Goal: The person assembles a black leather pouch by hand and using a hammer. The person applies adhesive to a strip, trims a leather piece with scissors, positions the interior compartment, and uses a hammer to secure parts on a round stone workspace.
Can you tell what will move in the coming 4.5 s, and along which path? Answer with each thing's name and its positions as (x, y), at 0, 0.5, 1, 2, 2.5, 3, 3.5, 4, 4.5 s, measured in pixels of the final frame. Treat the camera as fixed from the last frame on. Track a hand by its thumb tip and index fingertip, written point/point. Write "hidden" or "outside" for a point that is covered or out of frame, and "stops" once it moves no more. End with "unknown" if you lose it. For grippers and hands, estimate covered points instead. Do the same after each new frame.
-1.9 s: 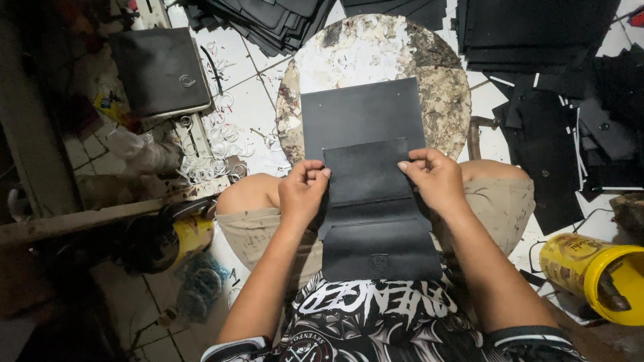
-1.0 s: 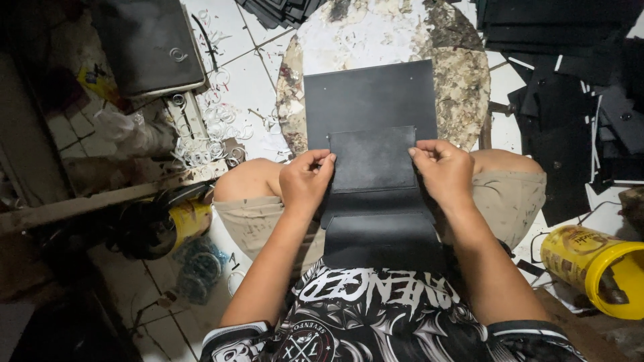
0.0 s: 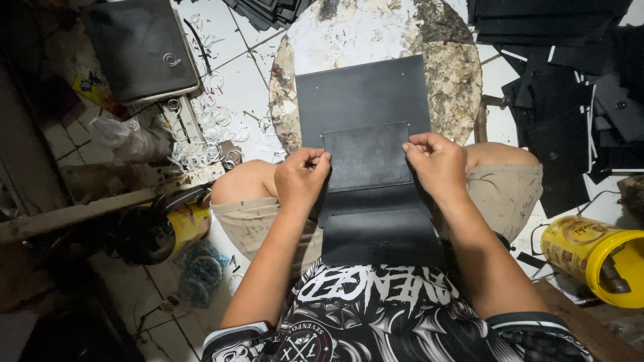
large black leather panel: (367, 160) (367, 159) (367, 159) (369, 160) (366, 162) (360, 122) (360, 126) stops
small black leather pocket piece: (366, 156) (367, 156) (366, 156) (367, 157) (364, 153) (359, 114) (357, 119) stops
left hand: (326, 156)/(323, 154) (326, 156)/(322, 155) (326, 156)/(322, 155) (325, 159)/(323, 141) (310, 194)/(305, 185) (304, 161)/(297, 152) (341, 162)/(333, 135) (341, 150)/(333, 124) (343, 151)/(334, 125)
right hand: (409, 147)/(412, 141) (408, 147)/(411, 140) (407, 148)/(410, 141) (409, 146)/(404, 129) (427, 189)/(434, 180) (426, 148)/(427, 136) (405, 134)/(409, 120) (388, 123)/(396, 101) (389, 123)/(397, 101)

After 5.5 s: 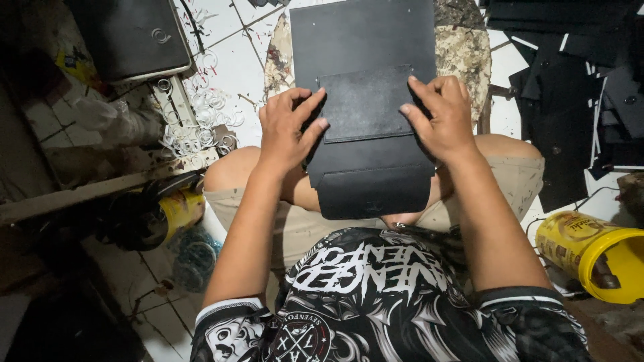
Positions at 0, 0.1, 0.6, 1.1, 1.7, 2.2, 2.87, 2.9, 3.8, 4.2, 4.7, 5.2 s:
hammer with wooden handle: (499, 92) (499, 92) (499, 92) (499, 92) (499, 92) (499, 92) (499, 92) (500, 91) (531, 74) (416, 82) (387, 85) (361, 83)
left hand: (325, 121)/(323, 93) (328, 125)/(325, 95) (329, 124)/(325, 94) (329, 123)/(325, 94) (327, 123)/(326, 94) (332, 130)/(348, 108) (386, 160)/(369, 107) (386, 161)/(368, 107) (389, 168)/(371, 105) (392, 169)/(374, 105) (393, 167)/(373, 104) (391, 169)/(371, 114)
right hand: (405, 106)/(409, 83) (403, 107)/(408, 84) (401, 107)/(408, 84) (403, 107)/(409, 84) (402, 109)/(409, 85) (403, 111)/(411, 86) (442, 88)/(446, 75) (461, 78)/(463, 70) (516, 84)/(541, 78) (413, 99)/(432, 76) (390, 98)/(402, 68) (370, 97)/(373, 68)

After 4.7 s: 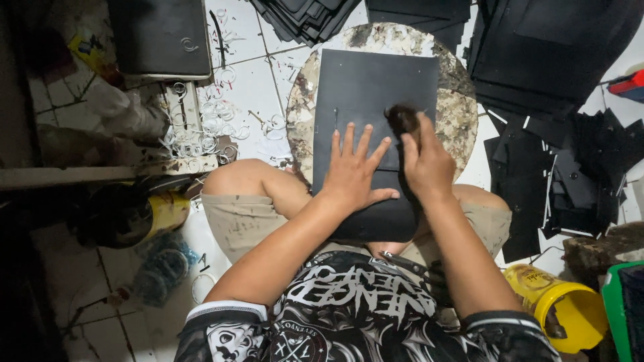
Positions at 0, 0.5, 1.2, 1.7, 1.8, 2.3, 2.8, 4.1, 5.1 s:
large black leather panel: (374, 144) (376, 144) (376, 144) (376, 146) (376, 148) (387, 162) (361, 169) (350, 158) (562, 41)
small black leather pocket piece: (374, 139) (375, 139) (375, 141) (375, 143) (376, 145) (387, 154) (361, 158) (365, 144) (565, 38)
hammer with wooden handle: (409, 125) (388, 119) (360, 117) (364, 110) (364, 116) (526, 159) (460, 186) hidden (485, 195)
left hand: (398, 197)/(388, 140) (396, 199)/(383, 148) (390, 198)/(374, 152) (392, 200)/(380, 147) (395, 200)/(382, 145) (339, 186)/(316, 156) (325, 248)/(323, 231) (270, 199)/(265, 168) (249, 77)/(240, 95)
right hand: (404, 137)/(419, 114) (388, 133)/(395, 110) (364, 133)/(369, 107) (365, 128)/(369, 100) (364, 132)/(368, 105) (516, 168)/(523, 164) (446, 187)/(457, 176) (426, 88)/(419, 74) (463, 130)/(460, 131)

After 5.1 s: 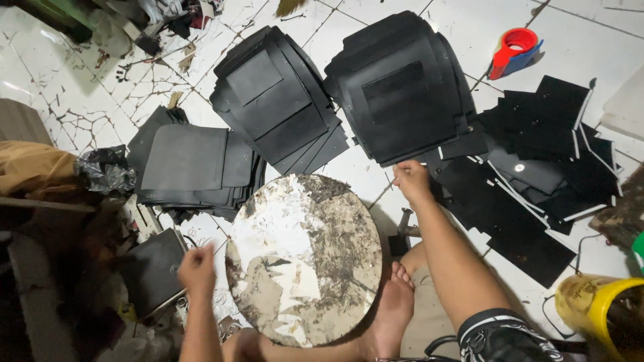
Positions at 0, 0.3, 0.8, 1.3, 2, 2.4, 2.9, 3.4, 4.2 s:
large black leather panel: (196, 159) (196, 159) (196, 159) (196, 159) (196, 159) (196, 159) (166, 146) (161, 149) (236, 224)
left hand: (210, 244)/(211, 259) (198, 301)/(196, 323) (176, 277)/(178, 303) (216, 302)/(217, 308) (230, 293)/(230, 298) (233, 245)/(230, 241) (209, 171)/(216, 173) (188, 174)/(190, 178) (305, 237)/(300, 224)
right hand: (395, 166)/(396, 168) (394, 165)/(395, 171) (389, 178)/(390, 178) (380, 173)/(382, 173) (374, 169)/(373, 153) (342, 172)/(358, 152) (349, 185)/(366, 168) (345, 181)/(363, 163) (346, 170)/(358, 153)

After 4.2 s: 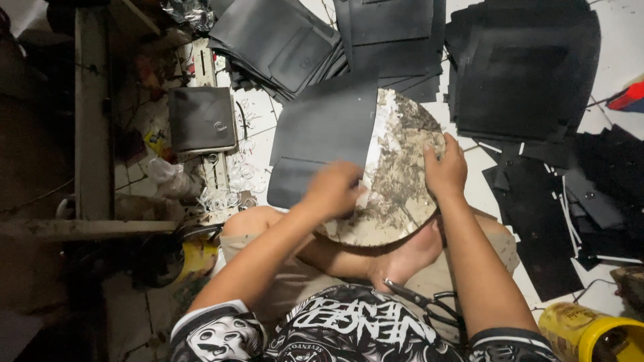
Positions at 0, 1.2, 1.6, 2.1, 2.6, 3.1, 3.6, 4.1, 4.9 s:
large black leather panel: (324, 141) (370, 165) (383, 161) (394, 167) stops
small black leather pocket piece: (551, 269) (551, 269) (570, 263) (574, 266) (493, 186) (408, 217) (395, 243) (394, 259) (392, 253)
left hand: (365, 187)/(364, 172) (333, 242)/(316, 217) (324, 239)/(312, 217) (316, 234)/(307, 217) (380, 221)/(389, 205) (367, 214)/(370, 199) (387, 243)/(392, 229) (396, 250)/(398, 247) (354, 238)/(361, 238)
right hand: (428, 146)/(446, 135) (517, 219)/(506, 222) (544, 234)/(558, 233) (538, 235)/(561, 224) (519, 206)/(504, 188) (454, 187)/(452, 167) (411, 229)/(407, 223) (409, 248)/(415, 253) (428, 239)/(432, 248)

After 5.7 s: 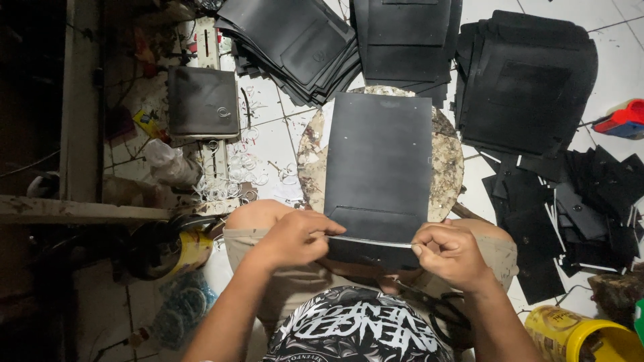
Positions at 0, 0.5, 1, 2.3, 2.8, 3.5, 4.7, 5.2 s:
small black leather pocket piece: (372, 254) (377, 256) (391, 243) (394, 232) (395, 235) (384, 237) (385, 240) (389, 223)
left hand: (329, 237)/(343, 232) (392, 246)/(390, 245) (391, 226)/(392, 223) (402, 226)/(406, 225) (401, 224)/(405, 225) (404, 231)/(398, 232) (405, 234)/(396, 240) (403, 234)/(408, 222)
right hand: (413, 245)/(415, 253) (400, 248)/(399, 253) (400, 243)/(395, 238) (405, 234)/(400, 234) (403, 237)/(401, 236) (405, 239)/(403, 237) (404, 243)/(402, 246) (409, 233)/(405, 238)

